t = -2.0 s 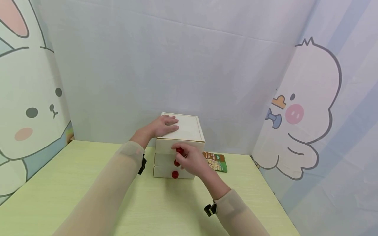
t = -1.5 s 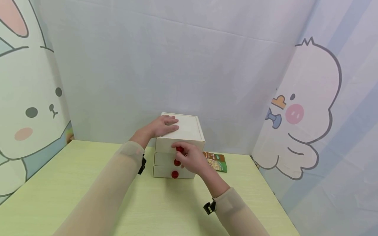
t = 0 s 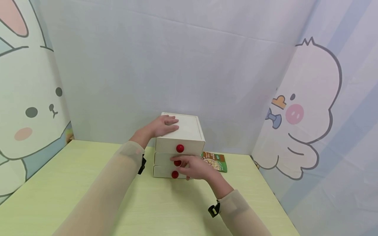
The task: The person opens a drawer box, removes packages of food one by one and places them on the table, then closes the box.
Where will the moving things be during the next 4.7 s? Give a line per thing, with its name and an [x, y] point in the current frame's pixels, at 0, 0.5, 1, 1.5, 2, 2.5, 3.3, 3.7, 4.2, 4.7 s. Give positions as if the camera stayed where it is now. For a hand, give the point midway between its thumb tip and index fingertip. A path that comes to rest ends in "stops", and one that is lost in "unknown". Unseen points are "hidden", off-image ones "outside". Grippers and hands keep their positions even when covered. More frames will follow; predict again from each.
middle white drawer with red knob: [175, 161] [175, 160] [175, 161] [176, 163] [176, 165] [176, 167] [176, 170] [176, 171] [176, 174] [176, 176]
right hand: [173, 168] [172, 168] [173, 168] [172, 171] [171, 175] [171, 178] [172, 181] [172, 183] [172, 186] [172, 189]

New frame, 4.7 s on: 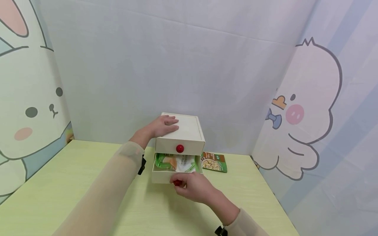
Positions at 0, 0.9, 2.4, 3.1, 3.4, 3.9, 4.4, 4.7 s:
middle white drawer with red knob: [176, 176] [176, 179] [177, 183] [177, 186] [176, 187] [176, 189] stops
right hand: [172, 189] [173, 194] [174, 201] [174, 205] [173, 207] [174, 210] [174, 215] [173, 217]

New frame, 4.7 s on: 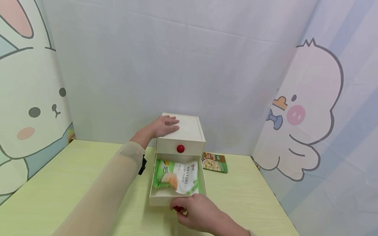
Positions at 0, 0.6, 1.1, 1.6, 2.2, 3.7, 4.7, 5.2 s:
green and white food packet: [177, 177] [177, 177] [177, 177] [177, 177] [177, 177] [173, 177] [177, 172] [189, 171]
right hand: [173, 217] [172, 223] [171, 225] [169, 226] [171, 200] [172, 179] [177, 173] [192, 171]

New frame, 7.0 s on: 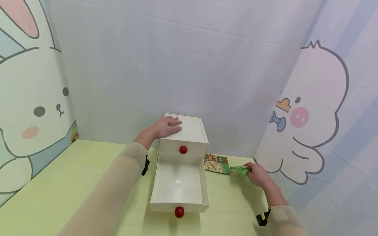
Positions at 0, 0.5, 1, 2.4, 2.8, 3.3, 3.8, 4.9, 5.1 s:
right hand: [248, 171] [249, 173] [249, 176] [245, 171] [232, 168] [211, 174] [194, 201] [178, 227] [177, 226]

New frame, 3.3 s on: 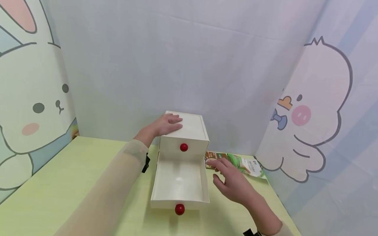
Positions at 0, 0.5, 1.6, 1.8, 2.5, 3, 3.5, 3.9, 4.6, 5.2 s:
middle white drawer with red knob: [180, 186] [180, 186] [179, 186] [179, 186] [179, 185] [179, 182] [179, 180] [179, 177] [179, 174] [179, 170]
right hand: [211, 173] [193, 200] [178, 225] [176, 223] [174, 218] [173, 211] [173, 206] [173, 202] [174, 195] [174, 188]

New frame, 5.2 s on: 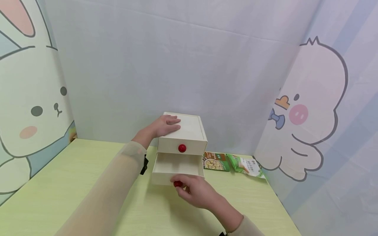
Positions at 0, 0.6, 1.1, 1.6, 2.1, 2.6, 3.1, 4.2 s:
middle white drawer with red knob: [178, 171] [178, 169] [178, 168] [178, 167] [178, 165] [178, 163] [178, 162] [178, 160]
right hand: [173, 188] [173, 184] [174, 182] [174, 178] [174, 176] [174, 173] [174, 169] [174, 166]

